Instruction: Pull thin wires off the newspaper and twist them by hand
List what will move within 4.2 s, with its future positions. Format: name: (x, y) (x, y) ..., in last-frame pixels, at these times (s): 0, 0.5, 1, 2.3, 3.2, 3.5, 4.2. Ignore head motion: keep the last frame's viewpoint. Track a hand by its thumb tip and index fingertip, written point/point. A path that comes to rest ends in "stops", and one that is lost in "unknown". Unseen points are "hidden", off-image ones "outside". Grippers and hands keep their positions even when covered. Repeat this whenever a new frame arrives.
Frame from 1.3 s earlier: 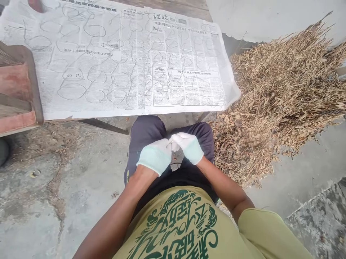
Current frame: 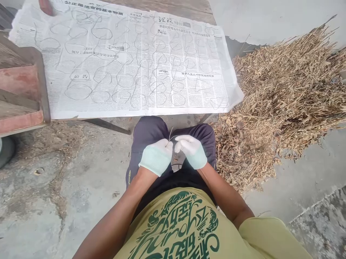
thin metal wire: (172, 139) (172, 140) (173, 140) (174, 141) (169, 135) (179, 142) (177, 146)
left hand: (169, 142)/(167, 152) (171, 144)/(165, 153) (171, 144)/(164, 153) (172, 145)/(170, 155) (167, 140)/(168, 152) (173, 142)/(169, 154) (170, 150)/(165, 160)
right hand: (179, 141)/(176, 140) (181, 140)/(172, 142) (180, 135)/(173, 137) (177, 131)/(174, 133) (176, 139)/(173, 140) (180, 132)/(174, 132) (180, 129)/(174, 135)

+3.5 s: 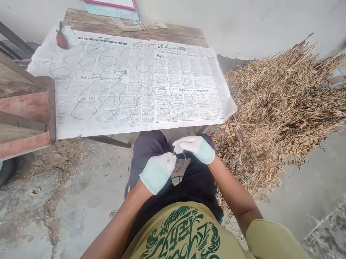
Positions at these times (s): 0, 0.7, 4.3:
left hand: (173, 155)/(169, 168) (170, 163)/(165, 174) (167, 133)/(169, 130)

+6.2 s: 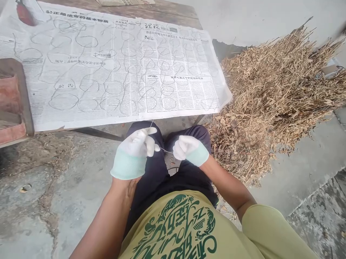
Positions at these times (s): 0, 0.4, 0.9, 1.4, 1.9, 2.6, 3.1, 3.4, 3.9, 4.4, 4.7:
thin metal wire: (162, 148) (161, 143) (159, 138) (160, 138) (161, 139) (159, 140) (163, 135) (165, 138) (166, 139) (167, 140) (170, 145)
left hand: (147, 129)/(156, 131) (161, 142)/(169, 143) (160, 137)/(164, 136) (162, 134)/(168, 141) (166, 138)/(166, 145) (164, 139)/(166, 142) (166, 142)/(167, 139) (165, 143)/(162, 138) (165, 143)/(163, 147) (165, 146)/(162, 151) (166, 153)/(165, 154)
right hand: (178, 136)/(186, 151) (177, 133)/(187, 146) (174, 136)/(171, 139) (171, 137)/(166, 140) (169, 140)/(164, 144) (172, 134)/(167, 131) (172, 138)/(166, 135) (171, 142)/(166, 140) (171, 143)/(167, 140) (171, 140)/(165, 139) (172, 140)/(168, 144)

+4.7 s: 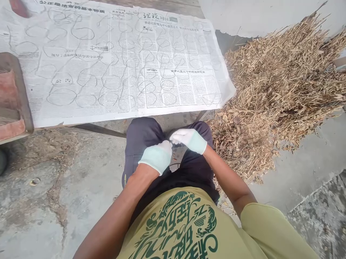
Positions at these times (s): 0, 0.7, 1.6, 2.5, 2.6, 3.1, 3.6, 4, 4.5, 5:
thin metal wire: (171, 142) (169, 140) (165, 137) (166, 136) (166, 136) (168, 135) (167, 136) (168, 138) (170, 137) (172, 139)
left hand: (167, 149)/(166, 150) (168, 147)/(165, 149) (164, 139)/(168, 146) (168, 137)/(170, 139) unknown

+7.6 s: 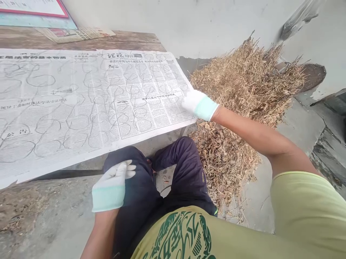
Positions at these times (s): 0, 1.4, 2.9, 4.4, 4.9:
thin metal wire: (182, 105) (158, 158) (150, 150) (146, 155) (143, 153)
right hand: (189, 102)/(188, 106) (163, 163)/(170, 167) (157, 148)/(154, 152) (154, 158)/(151, 160) (154, 168)/(156, 167)

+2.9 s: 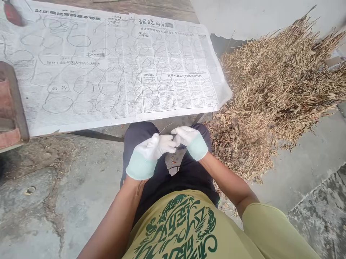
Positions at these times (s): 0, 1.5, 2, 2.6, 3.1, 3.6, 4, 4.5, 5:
thin metal wire: (169, 129) (164, 134) (162, 130) (162, 133) (166, 134) (165, 132) (163, 128) (165, 135) (165, 135)
left hand: (161, 133)/(172, 138) (157, 135)/(162, 137) (158, 134)/(153, 144) (158, 138)/(163, 142) (164, 142)/(169, 144) (165, 139)/(166, 137) (163, 135)/(165, 137) (163, 140)/(159, 129) (159, 138)/(153, 134)
right hand: (176, 129)/(172, 132) (171, 138)/(168, 139) (169, 148)/(171, 147) (171, 145)/(173, 148) (174, 138)/(174, 142) (173, 133)/(172, 135) (173, 132)/(170, 128) (174, 136)/(168, 134) (175, 136)/(169, 135)

